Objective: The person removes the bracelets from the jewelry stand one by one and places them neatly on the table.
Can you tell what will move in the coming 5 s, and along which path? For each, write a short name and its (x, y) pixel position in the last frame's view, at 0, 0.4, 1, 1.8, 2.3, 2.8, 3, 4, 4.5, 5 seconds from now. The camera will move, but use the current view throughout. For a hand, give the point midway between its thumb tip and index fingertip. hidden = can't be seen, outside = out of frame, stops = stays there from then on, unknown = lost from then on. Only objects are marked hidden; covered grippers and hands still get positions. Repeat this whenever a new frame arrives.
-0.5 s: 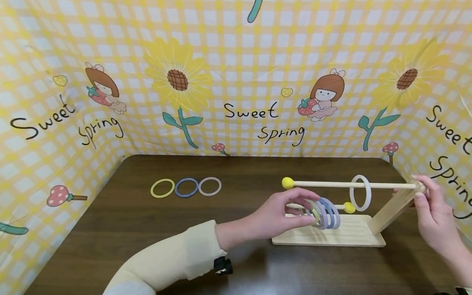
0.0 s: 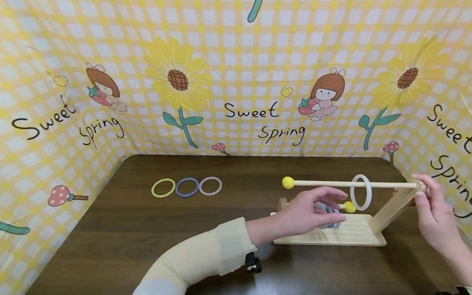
white bracelet: (361, 193) (361, 193) (360, 194) (338, 196) (318, 194) (307, 193) (300, 191) (261, 172) (250, 181) (241, 178)
left hand: (336, 206) (351, 204) (356, 210) (333, 210) (311, 207) (297, 205) (291, 204) (254, 181) (238, 174) (231, 171)

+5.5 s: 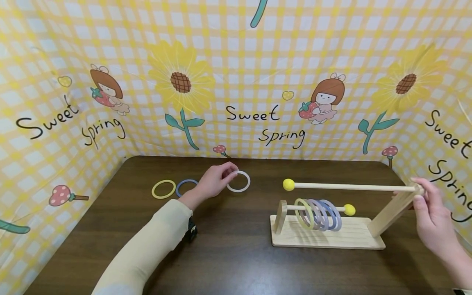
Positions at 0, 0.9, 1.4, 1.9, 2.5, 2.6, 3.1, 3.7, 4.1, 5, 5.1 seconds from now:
left hand: (230, 173) (229, 177) (227, 177) (227, 178) (235, 179) (238, 184) (258, 208) (294, 231) (323, 238) (330, 233) (330, 232)

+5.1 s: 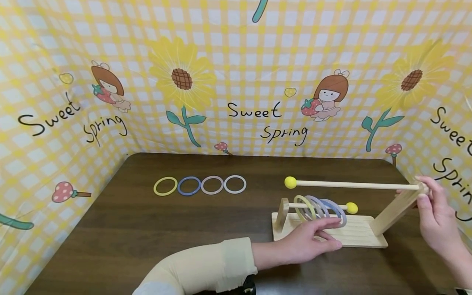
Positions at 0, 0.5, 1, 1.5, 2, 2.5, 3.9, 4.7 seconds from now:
pale lavender bracelet: (335, 213) (335, 211) (335, 216) (336, 215) (347, 215) (359, 215) (290, 232) (225, 202)
left hand: (332, 231) (337, 228) (336, 231) (336, 227) (346, 228) (352, 230) (273, 230) (212, 198)

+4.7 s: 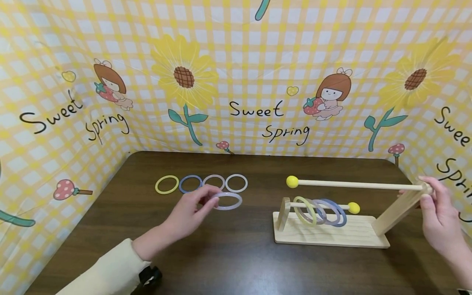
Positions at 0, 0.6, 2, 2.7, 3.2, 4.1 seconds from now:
pale lavender bracelet: (226, 201) (190, 194) (159, 207) stops
left hand: (214, 197) (177, 187) (154, 194) (154, 195) (152, 194) (204, 202)

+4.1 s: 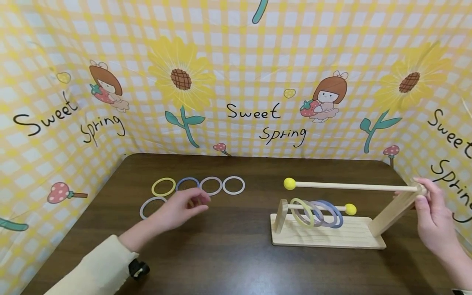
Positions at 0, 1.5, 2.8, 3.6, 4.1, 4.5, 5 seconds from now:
blue bracelet: (326, 214) (326, 214) (336, 217) (347, 215) (359, 215) (368, 235) (333, 243)
left hand: (202, 205) (315, 229) (335, 229) (344, 224) (350, 225) (348, 232) (313, 236)

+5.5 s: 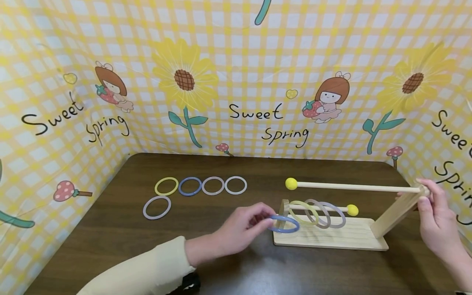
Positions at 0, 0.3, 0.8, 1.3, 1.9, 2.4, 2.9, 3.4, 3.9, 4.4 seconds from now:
blue bracelet: (283, 224) (251, 207) (218, 190) (200, 194) (189, 205) (185, 207) stops
left hand: (266, 219) (235, 203) (203, 186) (188, 185) (181, 195) (179, 195) (177, 197) (176, 196) (188, 194) (227, 211)

